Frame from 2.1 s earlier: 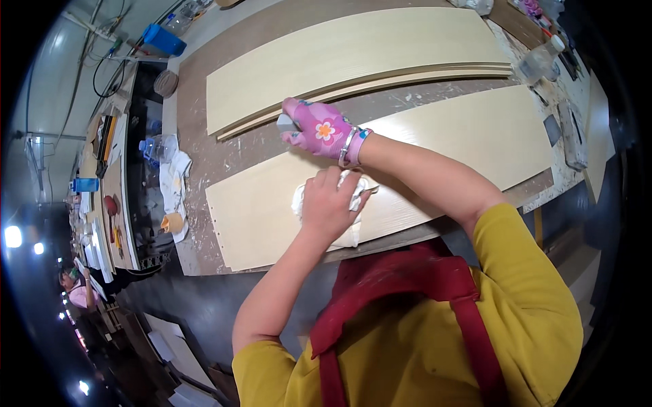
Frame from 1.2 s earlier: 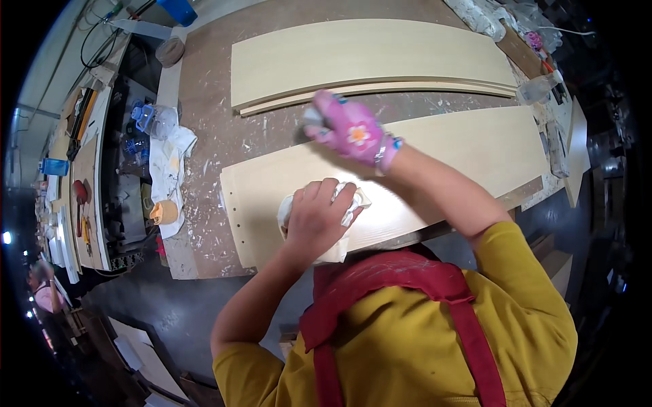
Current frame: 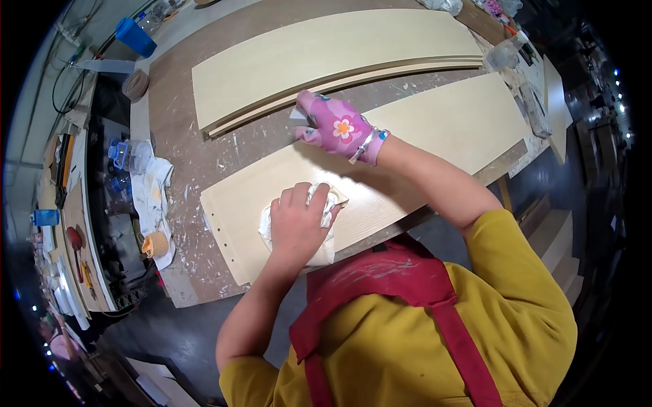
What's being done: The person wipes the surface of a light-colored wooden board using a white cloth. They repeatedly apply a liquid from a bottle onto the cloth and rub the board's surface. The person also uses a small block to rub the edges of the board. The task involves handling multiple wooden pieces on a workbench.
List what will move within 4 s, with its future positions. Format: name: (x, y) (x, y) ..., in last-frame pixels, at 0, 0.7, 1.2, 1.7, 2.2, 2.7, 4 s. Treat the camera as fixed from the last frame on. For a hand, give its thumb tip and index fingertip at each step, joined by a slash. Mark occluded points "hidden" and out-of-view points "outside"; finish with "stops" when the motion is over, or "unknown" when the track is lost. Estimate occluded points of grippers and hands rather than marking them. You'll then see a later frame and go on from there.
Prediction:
white cloth: (303, 221) (303, 217) (302, 220) (301, 219) (331, 180) (332, 181) (352, 166)
small grey and yellow sanding block: (300, 116) (291, 124) (317, 105) (384, 81) (382, 84) (370, 95) (460, 65)
left hand: (332, 209)/(326, 188) (332, 208)/(324, 187) (333, 208)/(324, 187) (326, 208)/(316, 186) (354, 170)/(346, 151) (353, 171)/(344, 152) (370, 157)/(363, 137)
right hand: (304, 122)/(311, 105) (294, 134)/(294, 110) (317, 118)/(319, 101) (380, 90)/(383, 80) (384, 94)/(386, 77) (380, 98)/(380, 83) (452, 70)/(452, 63)

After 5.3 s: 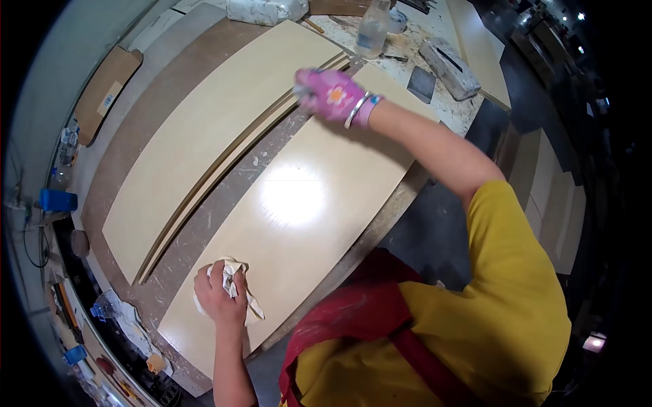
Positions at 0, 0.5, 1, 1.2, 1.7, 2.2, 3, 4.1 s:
white cloth: (228, 285) (233, 279) (253, 253) stops
small grey and yellow sanding block: (302, 93) (343, 56) (301, 100) (278, 134) (219, 194) (202, 218) (305, 96) (306, 99)
left hand: (238, 274)/(221, 262) (239, 269)/(223, 258) (267, 240)/(251, 227) (270, 239)/(253, 225) (275, 236)/(258, 223) (274, 237)/(258, 222) (269, 236)/(252, 224) (265, 235)/(249, 224)
right hand: (299, 105)/(297, 93) (335, 53)/(340, 49) (304, 108)/(295, 95) (282, 146)/(269, 129) (227, 209)/(219, 197) (213, 223)/(207, 210) (300, 109)/(297, 96) (308, 107)/(305, 95)

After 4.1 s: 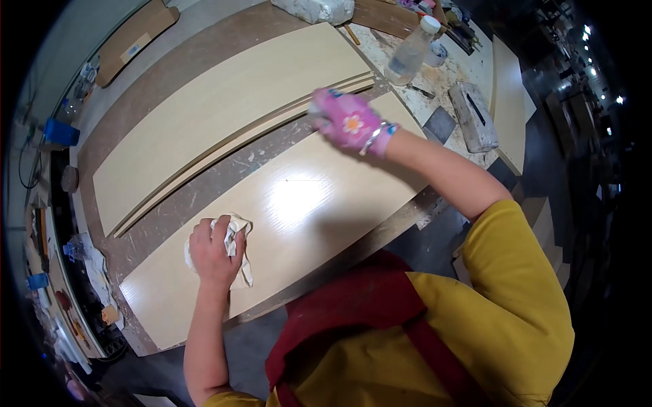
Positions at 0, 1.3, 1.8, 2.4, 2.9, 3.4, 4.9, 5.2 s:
white cloth: (224, 246) (276, 208) (277, 207) (276, 205) (274, 208) (227, 263) (195, 297) (195, 297)
small grey and yellow sanding block: (317, 112) (300, 120) (380, 66) (365, 79) (376, 74) (277, 137) (133, 252) (117, 270)
left hand: (239, 233)/(227, 219) (298, 197)/(291, 179) (298, 195)/(291, 178) (295, 197)/(288, 179) (299, 196)/(292, 181) (248, 252)/(236, 239) (207, 283)/(194, 273) (206, 282)/(194, 272)
right hand: (316, 121)/(317, 107) (309, 129)/(308, 116) (374, 74)/(378, 65) (374, 84)/(373, 75) (372, 80)/(370, 62) (281, 151)/(277, 129) (138, 265)/(129, 247) (123, 276)/(118, 264)

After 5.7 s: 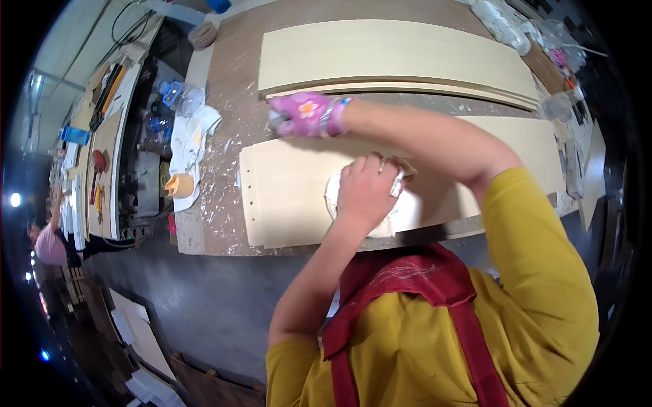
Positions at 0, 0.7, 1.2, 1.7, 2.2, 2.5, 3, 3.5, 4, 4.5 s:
white cloth: (367, 196) (277, 171) (273, 151) (257, 214) (227, 198) (259, 153) (227, 153) (428, 205) (432, 125) (367, 122)
small grey and yellow sanding block: (276, 120) (519, 150) (520, 147) (516, 149) (517, 150) (520, 151) (518, 148) (517, 150) (543, 158) (560, 170)
left hand: (398, 180)/(392, 165) (295, 150)/(278, 131) (285, 145)/(279, 135) (277, 201)/(259, 192) (243, 187)/(231, 188) (276, 146)/(261, 136) (237, 145)/(220, 149) (439, 210)/(437, 187) (448, 132)/(435, 114) (378, 119)/(357, 111)
right hand: (284, 128)/(283, 116) (530, 147)/(526, 138) (532, 149)/(526, 139) (526, 146)/(518, 135) (528, 147)/(520, 136) (530, 149)/(523, 139) (529, 146)/(523, 136) (529, 146)/(521, 136) (554, 157)/(545, 147) (570, 172)/(564, 161)

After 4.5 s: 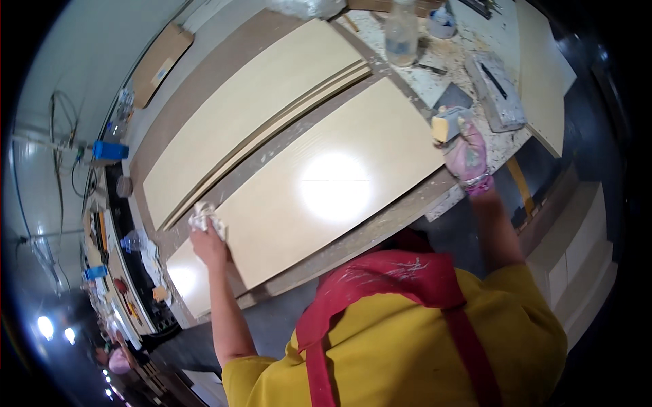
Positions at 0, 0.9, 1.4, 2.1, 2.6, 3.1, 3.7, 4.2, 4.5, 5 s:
white cloth: (208, 222) (371, 75) (401, 113) (436, 145) (426, 163) (334, 229) (184, 263) (208, 218) (180, 242) (195, 332)
small grey and yellow sanding block: (446, 126) (483, 159) (495, 168) (498, 178) (495, 122) (413, 122) (435, 147) (397, 122) (471, 98) (478, 95)
light wooden board with drilled holes: (316, 188) (316, 188) (316, 188) (316, 188) (302, 195) (288, 193) (299, 186) (298, 181) (286, 165) (312, 192)
left hand: (210, 218)/(201, 217) (391, 69)/(375, 74) (419, 125)/(409, 100) (447, 154)/(447, 137) (434, 191)/(444, 156) (347, 244)/(351, 220) (171, 250)/(175, 246) (219, 211)/(213, 185) (181, 226)/(177, 208) (234, 313)/(229, 308)
right hand: (467, 117)/(450, 107) (497, 156)/(487, 149) (506, 172)/(496, 160) (513, 180)/(504, 172) (510, 121)/(488, 112) (428, 113)/(415, 100) (449, 141)/(437, 125) (411, 116)/(406, 104) (489, 105)/(464, 91) (493, 104)/(466, 92)

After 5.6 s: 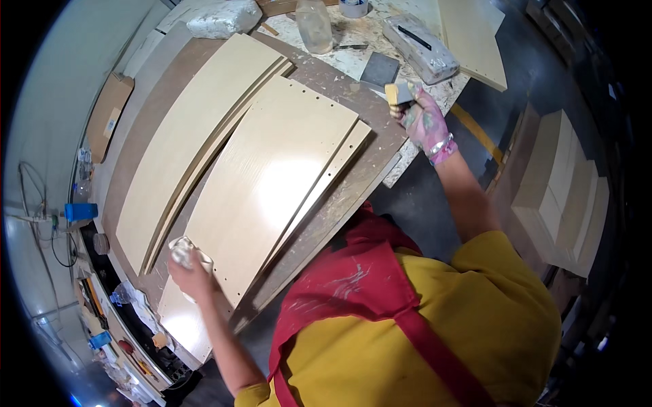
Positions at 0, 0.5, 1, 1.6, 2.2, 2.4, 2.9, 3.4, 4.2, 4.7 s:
white cloth: (189, 260) (239, 159) (253, 165) (252, 166) (253, 163) (252, 164) (252, 161) (254, 162) (246, 158) (200, 262)
small grey and yellow sanding block: (398, 94) (378, 75) (299, 60) (313, 72) (341, 83) (392, 117) (370, 144) (386, 122) (313, 227) (318, 211)
left hand: (187, 251)/(169, 248) (257, 146)/(236, 141) (265, 157)/(246, 149) (265, 158)/(246, 148) (262, 154)/(244, 145) (261, 151)/(243, 145) (260, 148)/(241, 141) (262, 148)/(243, 140) (240, 151)/(229, 132) (211, 266)/(197, 249)
right hand: (417, 85)/(403, 84) (390, 63)/(378, 64) (300, 64)/(293, 47) (318, 77)/(306, 68) (344, 87)/(330, 77) (396, 131)/(381, 114) (369, 155)/(369, 132) (376, 133)/(388, 113) (316, 229)/(320, 204) (313, 222)/(318, 200)

